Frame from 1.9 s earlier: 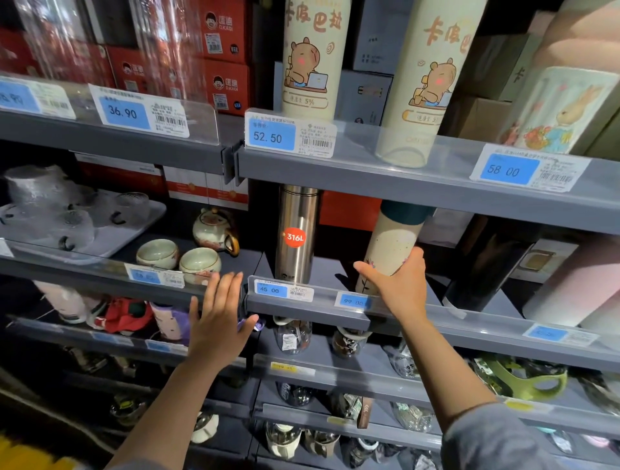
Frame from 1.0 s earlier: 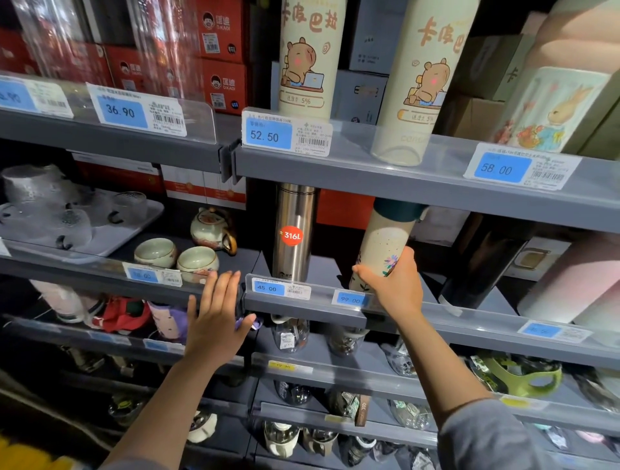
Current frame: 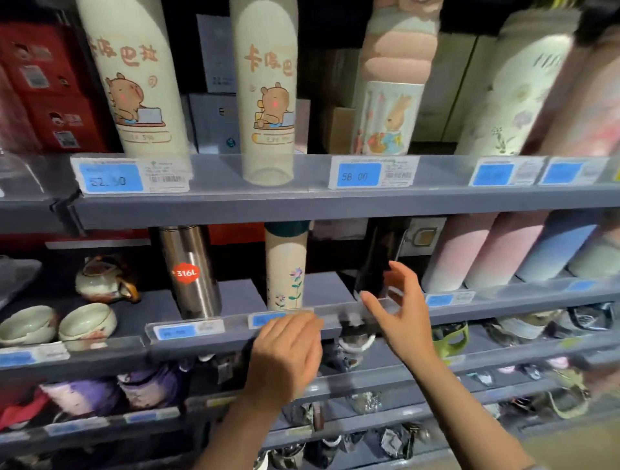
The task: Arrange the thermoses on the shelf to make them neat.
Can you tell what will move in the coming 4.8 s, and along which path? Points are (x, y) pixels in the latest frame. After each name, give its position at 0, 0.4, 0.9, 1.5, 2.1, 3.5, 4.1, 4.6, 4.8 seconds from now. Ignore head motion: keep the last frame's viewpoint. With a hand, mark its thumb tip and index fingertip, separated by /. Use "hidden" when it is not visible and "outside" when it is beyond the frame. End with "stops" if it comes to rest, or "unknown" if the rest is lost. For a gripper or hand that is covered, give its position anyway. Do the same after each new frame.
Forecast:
pink gradient Leisure thermos: (457, 252) (457, 252) (457, 252) (457, 252) (457, 252) (451, 249) (446, 250) stops
left hand: (313, 330)/(317, 319) (351, 329)/(343, 295) (356, 324)/(341, 293) (354, 324)/(338, 292) (355, 325)/(338, 293) stops
right hand: (361, 294)/(384, 262) (397, 281)/(418, 247) (364, 277)/(382, 260) (361, 285)/(377, 263) (359, 283)/(381, 264) (431, 272)/(451, 250) (432, 277)/(452, 244) (430, 272)/(447, 244) (421, 268)/(447, 248)

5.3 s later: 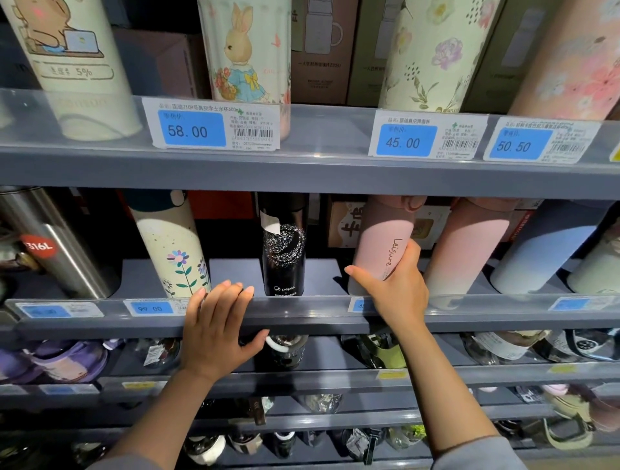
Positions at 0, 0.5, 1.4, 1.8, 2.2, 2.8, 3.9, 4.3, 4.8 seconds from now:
blue gradient Leisure thermos: (544, 246) (544, 246) (544, 246) (544, 246) (544, 246) (544, 246) (544, 246) (544, 246) (531, 247)
left hand: (264, 322)/(245, 285) (265, 323)/(245, 284) (415, 338)/(416, 292) (427, 333)/(413, 290) (429, 333)/(412, 291) (428, 332)/(411, 291) (423, 335)/(415, 292) (424, 328)/(408, 293) (426, 327)/(405, 291)
right hand: (348, 267)/(399, 242) (347, 269)/(399, 243) (448, 265)/(468, 245) (436, 269)/(460, 244) (429, 267)/(464, 249) (452, 270)/(461, 246) (433, 265)/(464, 241) (552, 271)/(587, 243) (508, 261)/(539, 243)

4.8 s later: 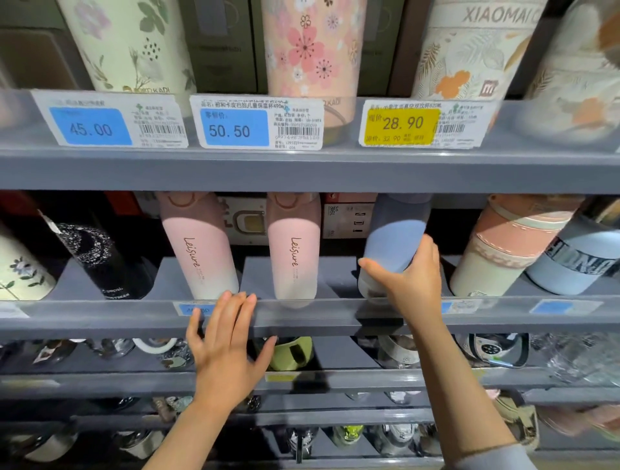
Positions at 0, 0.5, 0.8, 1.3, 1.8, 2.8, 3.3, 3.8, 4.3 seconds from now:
blue gradient Leisure thermos: (392, 244) (390, 245) (385, 244) (383, 245) (383, 246) (377, 247) stops
left hand: (269, 332)/(246, 293) (271, 332)/(246, 292) (270, 332)/(246, 292) (270, 332)/(245, 293) (269, 333)/(245, 292) (269, 334)/(246, 292) (270, 334)/(247, 294) (281, 353)/(269, 303) (416, 337)/(409, 291)
right hand: (361, 260)/(404, 240) (358, 264)/(402, 238) (360, 271)/(398, 237) (348, 269)/(398, 236) (345, 270)/(397, 237) (348, 275)/(387, 237) (348, 276)/(389, 240) (374, 280)/(426, 238) (508, 273)/(548, 226)

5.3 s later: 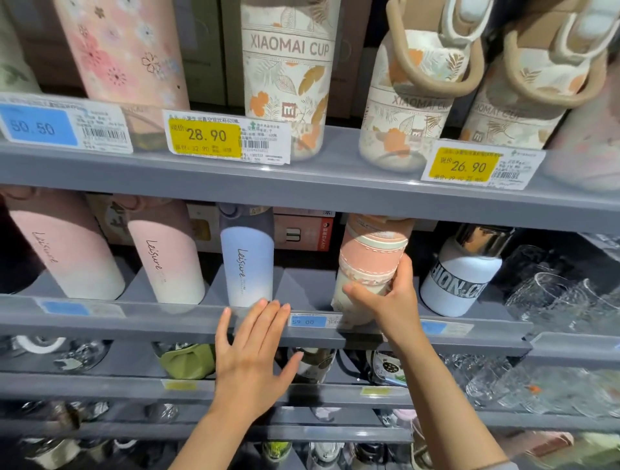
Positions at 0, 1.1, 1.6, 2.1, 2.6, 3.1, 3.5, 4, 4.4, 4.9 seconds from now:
peach and cream patterned thermos: (368, 265) (364, 263) (355, 262) (341, 257) (338, 257) (329, 263) stops
right hand: (343, 288)/(376, 252) (330, 285)/(374, 250) (325, 288)/(366, 251) (304, 283)/(354, 254) (303, 281)/(352, 254) (359, 277)/(409, 250) (440, 268)/(495, 254) (424, 272)/(470, 261) (424, 278)/(471, 261) (420, 278)/(474, 260)

